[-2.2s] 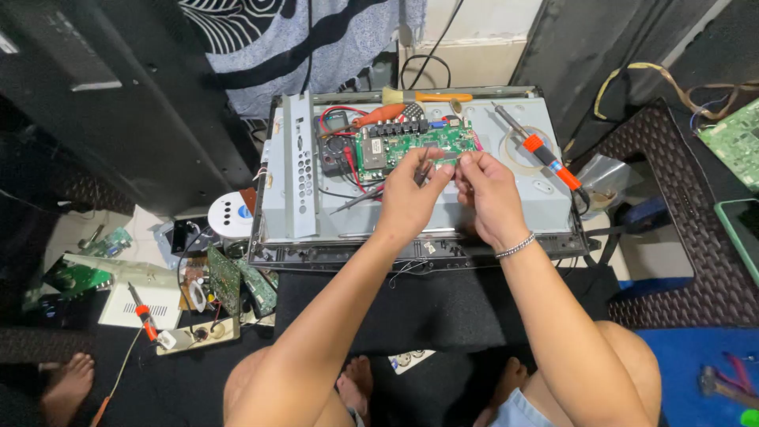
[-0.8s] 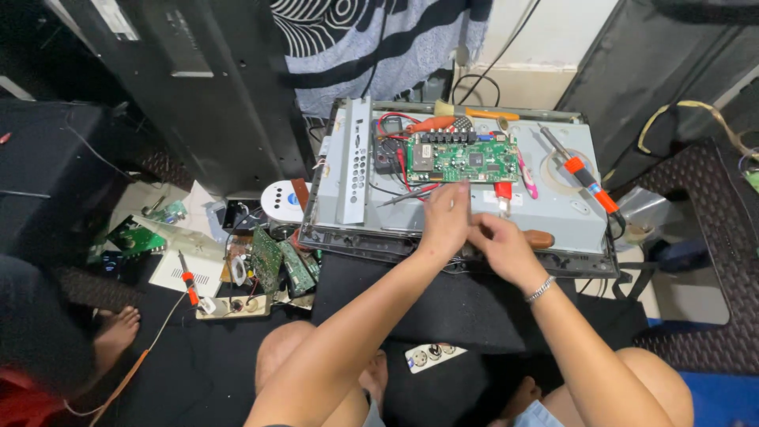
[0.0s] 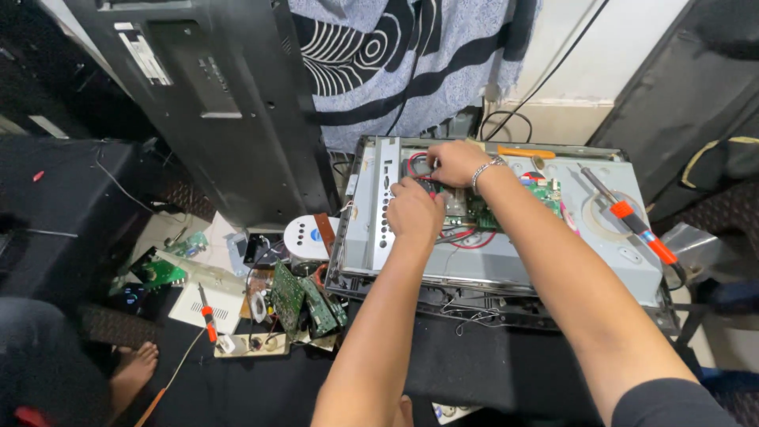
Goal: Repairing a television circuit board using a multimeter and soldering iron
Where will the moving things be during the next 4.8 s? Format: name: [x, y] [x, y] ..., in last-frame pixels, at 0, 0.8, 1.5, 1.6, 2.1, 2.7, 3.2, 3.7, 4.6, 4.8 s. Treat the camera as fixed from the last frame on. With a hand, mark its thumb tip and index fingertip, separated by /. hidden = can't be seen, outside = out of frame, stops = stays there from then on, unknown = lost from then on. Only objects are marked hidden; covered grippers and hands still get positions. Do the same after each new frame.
black digital multimeter: [421, 184] [408, 178] [413, 136] [414, 138] [401, 130] [400, 123] [395, 135] [397, 141] [379, 108] [366, 52]
green TV main circuit board: [510, 199] [510, 199] [510, 199] [510, 199] [485, 170] [520, 169] [498, 190] [485, 192] [516, 138] [542, 133]
stars-and-stripes screwdriver: [500, 159] [500, 159] [500, 159] [500, 159] [500, 159] [500, 159] [500, 159] [452, 160] [523, 89] [557, 84]
left hand: [441, 198]/[408, 187] [423, 179]/[395, 166] [421, 161]/[391, 152] [423, 161]/[393, 154] [399, 154]/[380, 155] [389, 142]/[383, 150] [382, 150]/[376, 160] [383, 152]/[378, 165] [368, 131]/[367, 128] [353, 82]/[369, 80]
right hand: [433, 174]/[431, 168] [458, 136]/[456, 135] [483, 123]/[482, 125] [472, 159]/[478, 145] [489, 156]/[497, 151] [525, 153]/[528, 139] [496, 177]/[490, 161] [485, 177]/[447, 141] [524, 126]/[523, 91] [553, 122]/[557, 85]

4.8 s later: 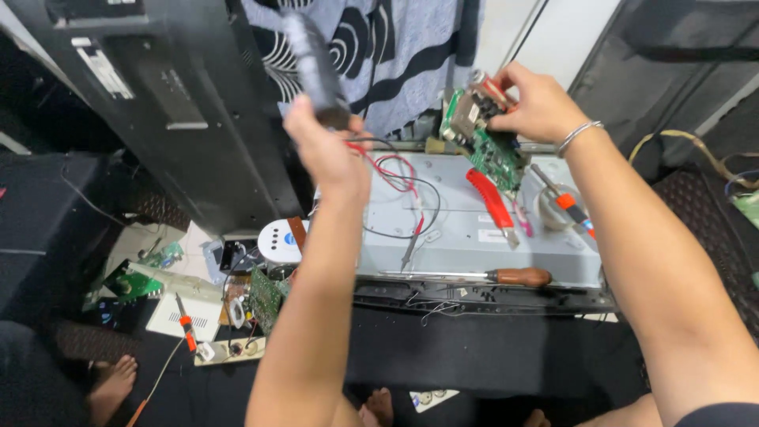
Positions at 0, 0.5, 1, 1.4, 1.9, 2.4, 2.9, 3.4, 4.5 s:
black digital multimeter: [315, 71] [198, 54] outside outside [255, 117] [102, 133] [63, 144] [192, 134] [300, 169]
green TV main circuit board: [484, 138] [438, 194] [432, 200] stops
stars-and-stripes screwdriver: [495, 93] [414, 155] [398, 169] [419, 167] stops
test probe with red lead: [412, 243] [412, 243] [412, 243] [412, 243] [412, 243] [412, 243] [458, 307] [513, 381] [523, 291]
left hand: [300, 102]/[318, 99] outside outside outside/[55, 110] [275, 219]/[284, 162] [201, 156]/[169, 151] [158, 156]/[121, 166] [249, 141]/[227, 147] [319, 181]/[302, 172]
right hand: [496, 126]/[497, 92] [430, 177]/[428, 151] [410, 193]/[404, 164] [373, 191]/[373, 177] [390, 220]/[351, 219] outside outside outside [391, 280]/[395, 265]

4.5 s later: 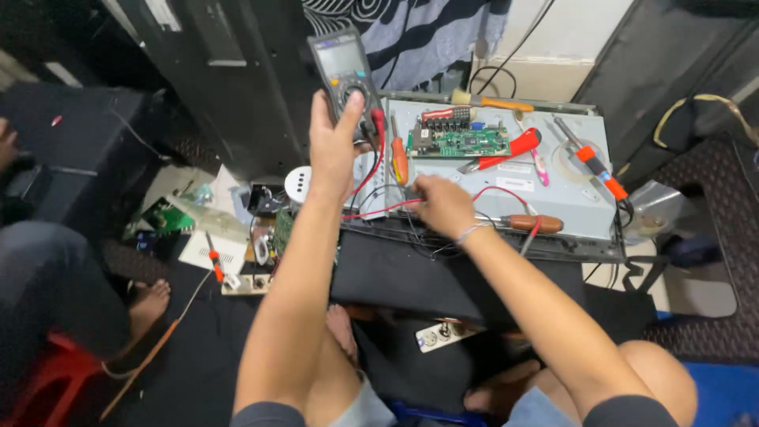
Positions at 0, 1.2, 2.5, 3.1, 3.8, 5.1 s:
black digital multimeter: [345, 83] [368, 111] [397, 99] [468, 98] [466, 105] [417, 112]
perforated metal port bracket: [375, 172] [392, 176] [388, 135] stops
test probe with red lead: [530, 237] hidden hidden [516, 248] hidden hidden
left hand: [361, 94]/[345, 88] [386, 121]/[376, 128] [383, 99]/[410, 105] [448, 123]/[450, 102] [423, 107]/[422, 95] [408, 70]/[425, 84]
right hand: [411, 207]/[416, 194] [442, 175]/[444, 170] [476, 149]/[470, 145] [465, 142]/[469, 155] [469, 149]/[477, 164] [436, 171]/[466, 146]

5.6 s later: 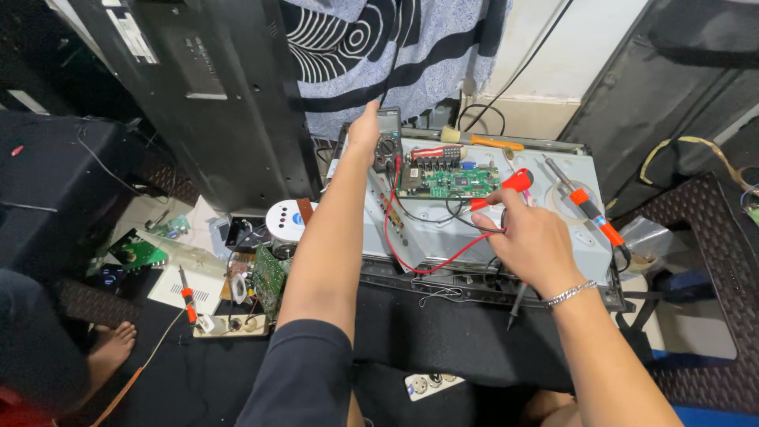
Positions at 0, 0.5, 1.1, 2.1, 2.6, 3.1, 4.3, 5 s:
test probe with red lead: [517, 304] [519, 305] [515, 307] [511, 296] [534, 247] [528, 228] [517, 223] [516, 222]
test probe with black lead: hidden hidden [489, 238] [387, 183] [391, 180] [459, 229] [466, 239] [465, 239]
left hand: [385, 100]/[374, 122] [372, 107]/[363, 133] [505, 250]/[516, 222] [391, 168]/[418, 171] [390, 168]/[421, 161] [473, 232]/[475, 222] [475, 241]/[479, 231] [474, 240]/[479, 230]
right hand: [478, 220]/[491, 204] [477, 222]/[489, 208] [510, 202]/[496, 204] [524, 256]/[507, 222] [529, 249]/[536, 248] [521, 231]/[528, 221] [500, 220]/[497, 218] [497, 220]/[493, 220]

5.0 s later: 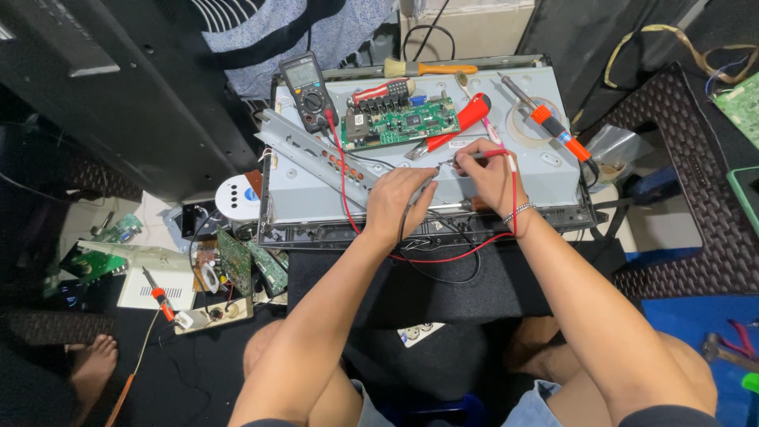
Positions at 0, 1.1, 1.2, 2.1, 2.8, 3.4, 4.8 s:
test probe with red lead: [477, 155] [477, 157] [479, 156] [426, 239] stops
test probe with black lead: [422, 185] [423, 185] [422, 187] hidden [437, 257] stops
left hand: [433, 184]/[437, 172] [436, 183]/[437, 173] [436, 183]/[438, 173] [419, 222]/[431, 219] [356, 149]/[360, 137] [326, 137]/[327, 122] [394, 175]/[380, 182]
right hand: [456, 157]/[453, 157] [455, 157]/[452, 158] [458, 156]/[454, 155] [489, 189]/[485, 177] [462, 190]/[460, 185] [513, 151]/[507, 139] [462, 210]/[452, 201]

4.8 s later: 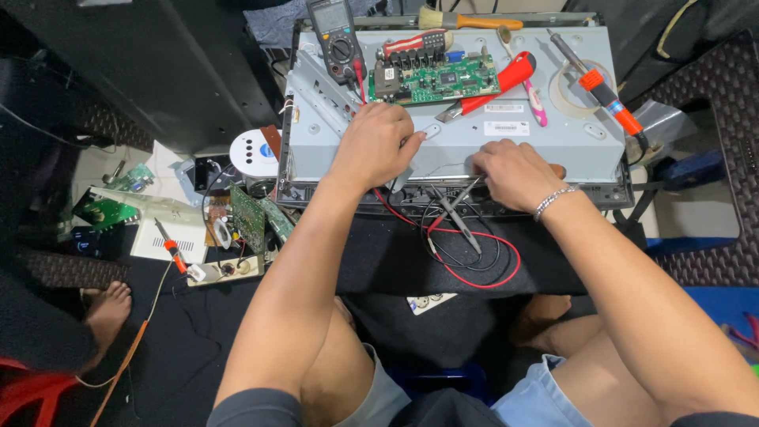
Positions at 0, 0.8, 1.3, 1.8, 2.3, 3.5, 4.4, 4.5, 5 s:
metal tweezers: hidden hidden [464, 117] [445, 92] [444, 103] [475, 114] [477, 110] [475, 111] [472, 117]
thin solder wire: [457, 180] [485, 170] [474, 170] [463, 166] [463, 166] hidden hidden hidden hidden
left hand: [422, 136]/[406, 144] [432, 124]/[420, 122] [461, 112]/[470, 108] [447, 101]/[450, 99] [448, 110]/[448, 107] [485, 114]/[484, 104] [480, 116]/[481, 107] stops
right hand: [489, 180]/[478, 170] [548, 165]/[551, 162] [475, 162]/[476, 155] [497, 135]/[486, 128] [477, 133]/[476, 126] [505, 89]/[506, 94] [524, 79]/[517, 90] [563, 75]/[549, 91] [650, 98]/[612, 110]

